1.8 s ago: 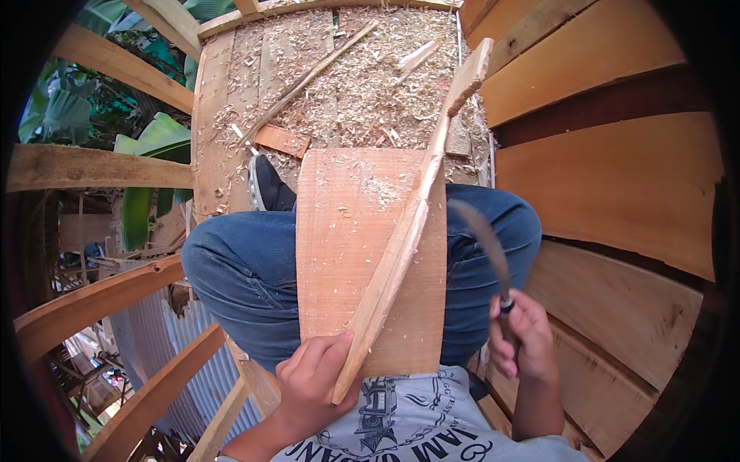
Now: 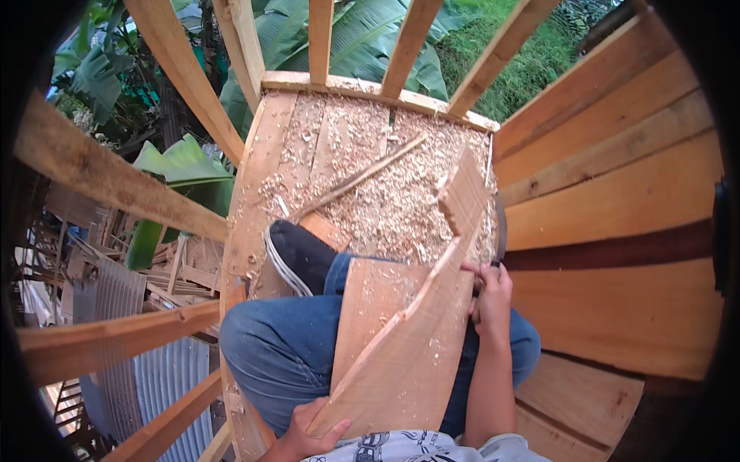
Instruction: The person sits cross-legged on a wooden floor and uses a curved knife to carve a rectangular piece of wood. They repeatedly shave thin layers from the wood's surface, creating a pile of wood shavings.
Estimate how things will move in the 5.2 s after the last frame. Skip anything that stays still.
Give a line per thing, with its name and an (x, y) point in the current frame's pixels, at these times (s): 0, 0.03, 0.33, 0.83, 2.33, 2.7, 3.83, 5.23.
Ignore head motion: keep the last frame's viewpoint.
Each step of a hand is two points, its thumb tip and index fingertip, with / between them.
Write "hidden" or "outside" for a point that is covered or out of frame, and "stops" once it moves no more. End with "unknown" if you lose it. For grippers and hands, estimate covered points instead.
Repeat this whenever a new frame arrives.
curved knife: (502, 245) (504, 246) (496, 192) (495, 211) (430, 283) (422, 299) (427, 297) (413, 292)
notched wooden workpiece: (423, 323) (428, 322) (413, 247) (432, 261) (419, 254) (425, 246) (428, 244) (418, 250)
wide rectangular wooden board: (399, 344) (404, 343) (404, 293) (389, 303) (407, 291) stops
left hand: (353, 421)/(343, 408) (351, 413)/(341, 400) (357, 370)/(345, 355) (353, 379)/(345, 362) (375, 360)/(364, 328) (379, 361)/(375, 323) (384, 360)/(384, 316) (375, 357)/(373, 317)
right hand: (481, 266)/(483, 260) (480, 258)/(483, 252) (471, 212)/(480, 213) (466, 229)/(470, 227) (442, 305)/(443, 306) (435, 308)/(442, 327) (439, 303)/(451, 321) (426, 301)/(441, 316)

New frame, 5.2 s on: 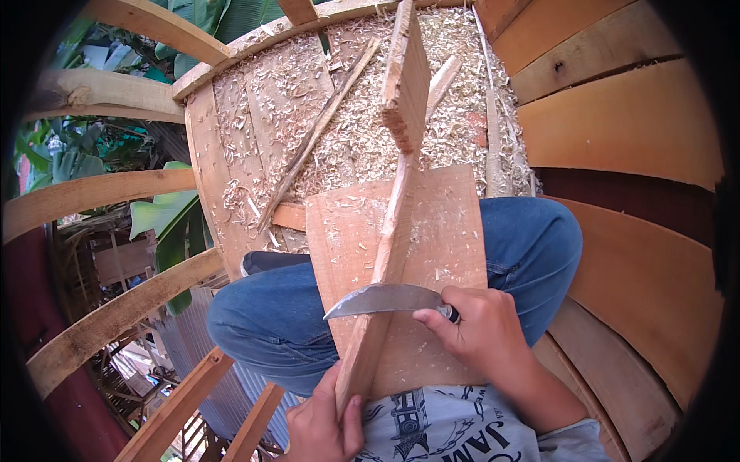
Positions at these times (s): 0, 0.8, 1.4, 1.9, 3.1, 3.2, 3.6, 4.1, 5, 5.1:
curved knife: (399, 298) (397, 294) (386, 307) (397, 298) (460, 187) (439, 239) (392, 279) (394, 285) (430, 234) (450, 217)
right hand: (413, 316)/(448, 314) (412, 313)/(451, 313) (404, 325)/(443, 324) (411, 318)/(447, 323) (460, 229)/(489, 246) (450, 261)/(473, 274) (412, 286)/(456, 281) (407, 305)/(453, 299) (439, 261)/(484, 264) (450, 255)/(487, 264)

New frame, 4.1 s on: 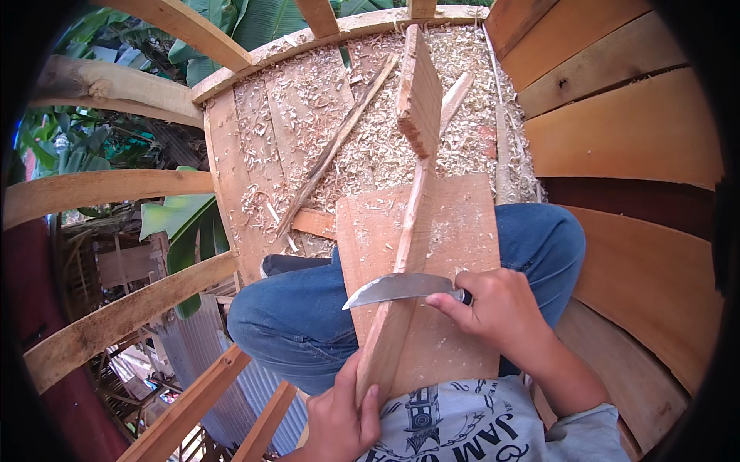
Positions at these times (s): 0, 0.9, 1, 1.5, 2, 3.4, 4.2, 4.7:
curved knife: (414, 285) (447, 237) (465, 221) (475, 209) (433, 264) (447, 261) (461, 216) (439, 243)
notched wooden workpiece: (413, 237) (418, 235) (417, 239) (419, 240) (418, 243) (429, 237) (425, 237) (423, 237)
left hand: (372, 391)/(360, 352) (380, 391)/(366, 352) (381, 392)/(365, 352) (380, 392)/(368, 353) (382, 390)/(368, 349) (387, 393)/(375, 352) (386, 391)/(374, 346) (379, 388)/(366, 345)
right hand: (428, 302)/(468, 298) (456, 261)/(496, 264) (467, 255)/(499, 265) (478, 241)/(512, 258) (444, 282)/(486, 277) (460, 276)/(480, 289) (474, 239)/(505, 243) (448, 266)/(487, 267)

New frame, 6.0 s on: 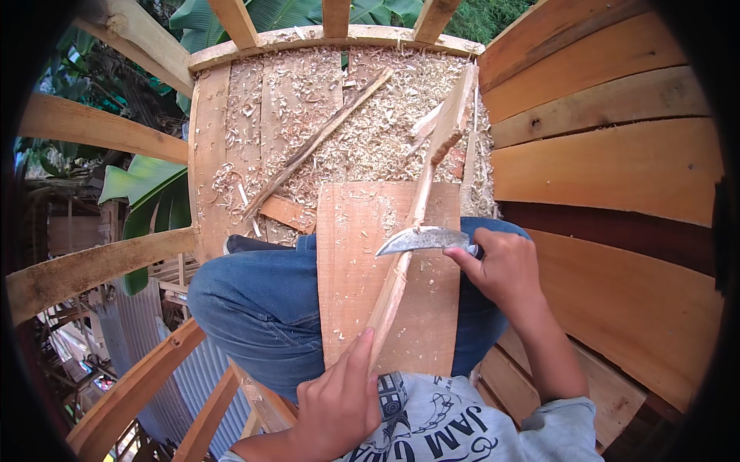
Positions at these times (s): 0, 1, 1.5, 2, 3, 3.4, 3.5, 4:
curved knife: (434, 238) (429, 228) (461, 184) (390, 261) (452, 186) (384, 257) (395, 242) (466, 201)
notched wooden workpiece: (412, 231) (407, 222) (408, 215) (380, 239) (379, 241) (384, 242) (387, 243) (393, 222)
left hand: (367, 377)/(363, 329) (366, 374)/(357, 323) (359, 375)/(347, 329) (331, 349)/(320, 313) (326, 347)/(314, 312) (332, 350)/(319, 315) (334, 349)/(320, 315) (340, 372)/(333, 334)
right hand: (440, 256)/(477, 261) (429, 250)/(458, 250) (469, 208)/(479, 228) (404, 281)/(416, 285) (460, 211)/(473, 229) (402, 272)/(428, 280) (409, 261)/(435, 268) (471, 238)/(479, 247)

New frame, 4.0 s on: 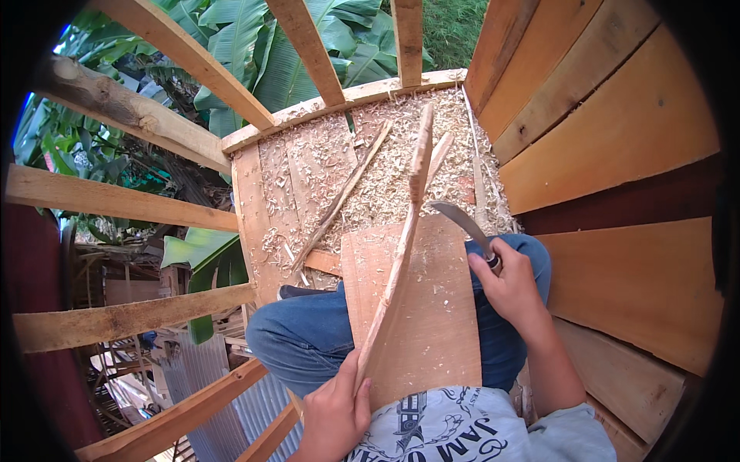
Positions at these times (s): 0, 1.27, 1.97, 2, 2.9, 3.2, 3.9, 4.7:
curved knife: (468, 225) (489, 250) (458, 291) (459, 291) (488, 238) (454, 302) (450, 302) (453, 294)
notched wooden workpiece: (401, 256) (416, 290) (416, 294) (416, 293) stops
left hand: (368, 383)/(360, 351) (406, 395)/(412, 360) (415, 395)/(418, 357) (415, 395)/(417, 357) (411, 397)/(416, 359) (407, 398)/(413, 361) (403, 398)/(408, 360) (392, 400)/(400, 357)
right hand: (477, 257)/(490, 264) (498, 265)/(525, 277) (471, 297)/(510, 296) (477, 289)/(515, 289) (493, 263)/(528, 269) (462, 315)/(497, 321) (460, 313)/(494, 320) (459, 306)/(492, 309)

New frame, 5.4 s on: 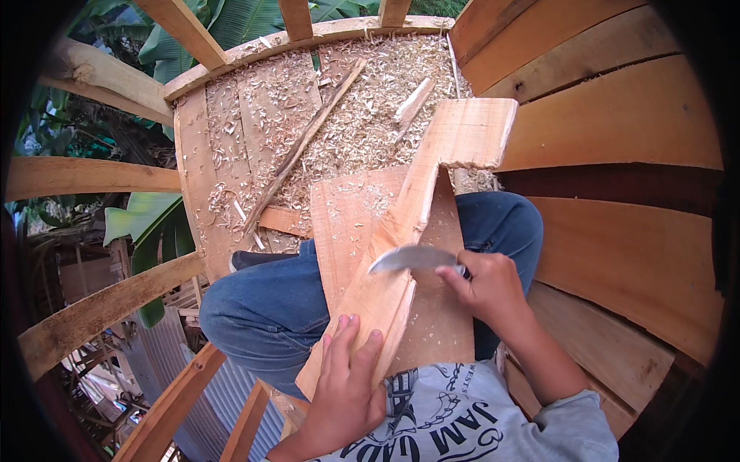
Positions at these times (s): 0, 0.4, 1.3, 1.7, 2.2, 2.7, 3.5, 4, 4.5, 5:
curved knife: (423, 258) (426, 236) (435, 198) (410, 247) (398, 254) (410, 229) (408, 215) (441, 169) (416, 231) (395, 239)
notched wooden workpiece: (393, 245) (387, 239) (386, 223) (388, 224) (385, 227) (382, 228) (377, 223) stops
left hand: (372, 383)/(376, 335) (370, 374)/(366, 332) (353, 371)/(342, 324) (356, 371)/(343, 326) (365, 369)/(355, 325) (367, 366)/(359, 322) (370, 369)/(360, 317) (374, 362)/(367, 319) (368, 364)/(359, 317) (365, 358)/(353, 313)
right hand: (436, 271)/(466, 274) (433, 249)/(466, 252) (442, 227)/(469, 239) (423, 267)/(449, 270) (423, 266)/(451, 268) (426, 252)/(452, 258) (423, 239)/(452, 243) (453, 193)/(473, 206) (435, 247)/(449, 254) (416, 257)/(440, 278)

